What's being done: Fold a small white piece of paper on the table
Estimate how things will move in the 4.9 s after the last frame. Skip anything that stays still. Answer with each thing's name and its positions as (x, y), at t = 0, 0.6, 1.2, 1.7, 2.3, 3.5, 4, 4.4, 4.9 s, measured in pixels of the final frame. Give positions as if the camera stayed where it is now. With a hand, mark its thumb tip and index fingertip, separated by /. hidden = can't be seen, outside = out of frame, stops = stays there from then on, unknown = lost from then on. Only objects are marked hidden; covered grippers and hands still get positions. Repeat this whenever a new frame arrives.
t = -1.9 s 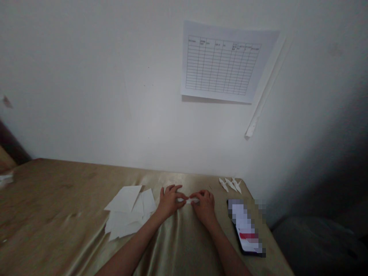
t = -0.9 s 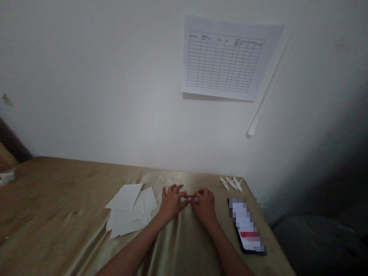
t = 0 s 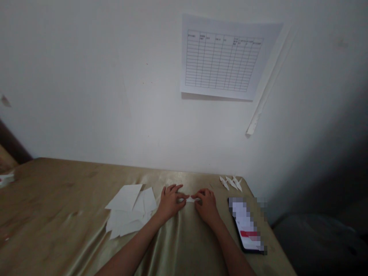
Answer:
left hand: (184, 202)/(188, 198) (186, 201)/(188, 197) (183, 201)/(188, 195) (183, 201)/(189, 198) (185, 198)/(186, 187) (188, 197)/(189, 197) stops
right hand: (197, 202)/(192, 196) (194, 200)/(192, 196) (198, 203)/(192, 196) (193, 201)/(191, 198) (197, 195)/(195, 195) (191, 198)/(190, 198) stops

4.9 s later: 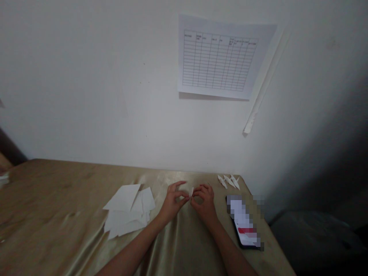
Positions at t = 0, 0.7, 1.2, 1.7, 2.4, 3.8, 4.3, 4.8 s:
right hand: (192, 197)/(191, 198) (192, 196)/(191, 195) (194, 197)/(192, 196) (193, 196)/(192, 195) (197, 192)/(194, 189) (193, 195)/(192, 196) stops

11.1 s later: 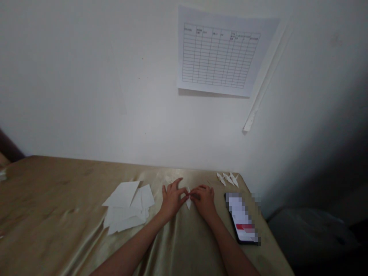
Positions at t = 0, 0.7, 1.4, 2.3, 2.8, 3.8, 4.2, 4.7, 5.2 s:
left hand: (185, 198)/(188, 195) (189, 202)/(188, 198) (191, 207)/(187, 197) (189, 207)/(189, 196) (186, 200)/(189, 196) (187, 200)/(189, 186) (186, 197)/(187, 183) (185, 197)/(189, 193) (186, 194)/(188, 187)

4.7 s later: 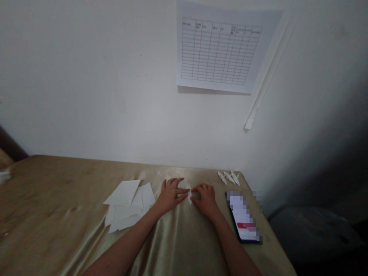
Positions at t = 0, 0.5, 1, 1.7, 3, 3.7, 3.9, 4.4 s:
left hand: (186, 195)/(190, 191) (187, 192)/(189, 186) (186, 193)/(189, 183) (185, 198)/(189, 192) stops

